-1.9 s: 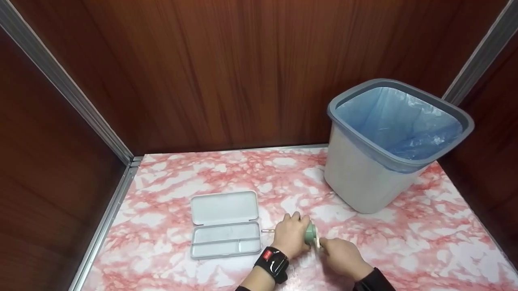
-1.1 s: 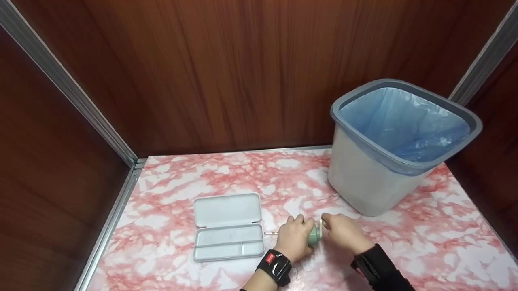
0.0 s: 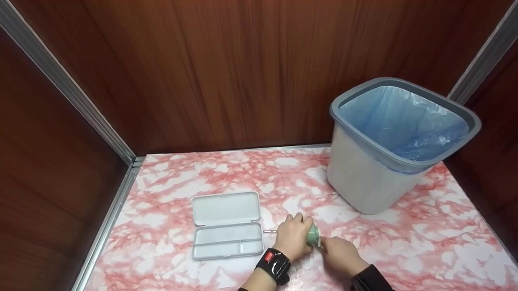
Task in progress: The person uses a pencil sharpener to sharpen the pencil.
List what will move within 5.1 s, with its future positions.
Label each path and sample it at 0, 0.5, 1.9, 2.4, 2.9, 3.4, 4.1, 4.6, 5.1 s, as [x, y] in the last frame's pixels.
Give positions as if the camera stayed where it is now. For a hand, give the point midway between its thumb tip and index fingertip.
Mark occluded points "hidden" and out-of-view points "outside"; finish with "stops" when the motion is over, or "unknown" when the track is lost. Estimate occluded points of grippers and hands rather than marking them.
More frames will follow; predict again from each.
right hand: [325, 246] [332, 251] [326, 234] [326, 247] [333, 247] [331, 228] [325, 226] [325, 241] [331, 251]

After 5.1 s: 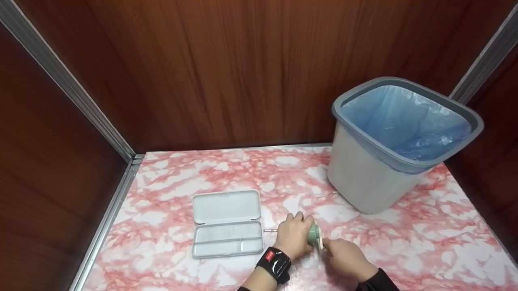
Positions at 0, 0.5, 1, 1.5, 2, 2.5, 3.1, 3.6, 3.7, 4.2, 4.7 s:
right hand: [331, 250] [334, 239] [328, 221] [326, 226] [325, 241] [331, 250] [335, 241] [331, 225] [329, 222] [326, 227] [326, 246]

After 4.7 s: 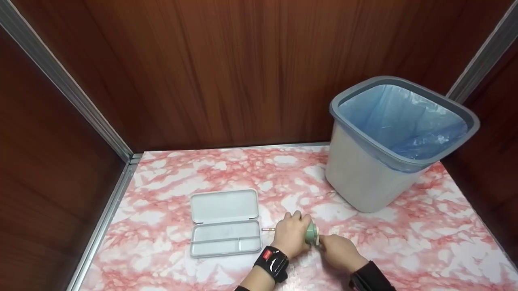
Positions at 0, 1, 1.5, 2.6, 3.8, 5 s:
right hand: [324, 245] [330, 229] [326, 220] [325, 246] [325, 218] [324, 245]

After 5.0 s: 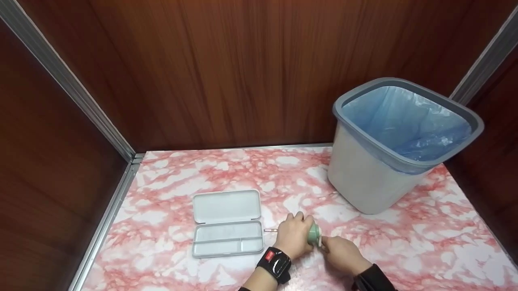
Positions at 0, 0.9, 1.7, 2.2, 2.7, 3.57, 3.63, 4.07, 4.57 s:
green hand-crank pencil sharpener: [312, 234] [312, 234] [311, 233] [312, 234] [311, 232] [298, 232] stops
pencil: [272, 230] [272, 230] [272, 230] [272, 230] [272, 230] [281, 230] [280, 230] [273, 230] [248, 229]
left hand: [314, 232] [314, 232] [315, 231] [314, 232] [318, 223] [278, 230] [276, 230] [270, 231] [244, 230]
right hand: [327, 246] [333, 231] [324, 219] [326, 235] [328, 232] [291, 227] stops

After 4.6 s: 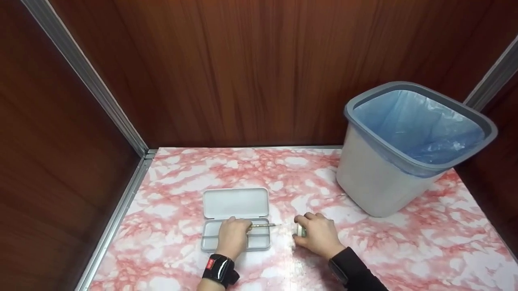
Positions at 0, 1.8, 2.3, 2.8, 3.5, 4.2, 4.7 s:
green hand-crank pencil sharpener: [304, 230] [311, 231] [311, 232] [314, 233] stops
pencil: [256, 226] hidden hidden [238, 227] stops
clear plastic shavings drawer: hidden hidden hidden hidden hidden [288, 226] [297, 197]
right hand: [299, 226] [314, 226] [314, 226] [318, 227] [321, 228] [324, 227] [339, 212]

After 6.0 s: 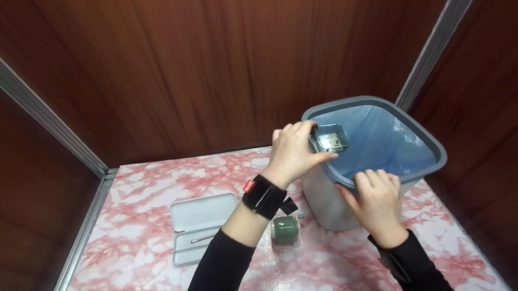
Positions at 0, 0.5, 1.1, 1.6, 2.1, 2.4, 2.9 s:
clear plastic shavings drawer: [329, 138] [343, 123] [344, 127] [252, 194] [260, 228] [263, 231] [270, 232]
left hand: [330, 138] [355, 130] [340, 130] [255, 192] [257, 227] [260, 230] [278, 232]
right hand: [350, 181] [347, 179] [344, 177] [309, 208] [288, 220] stops

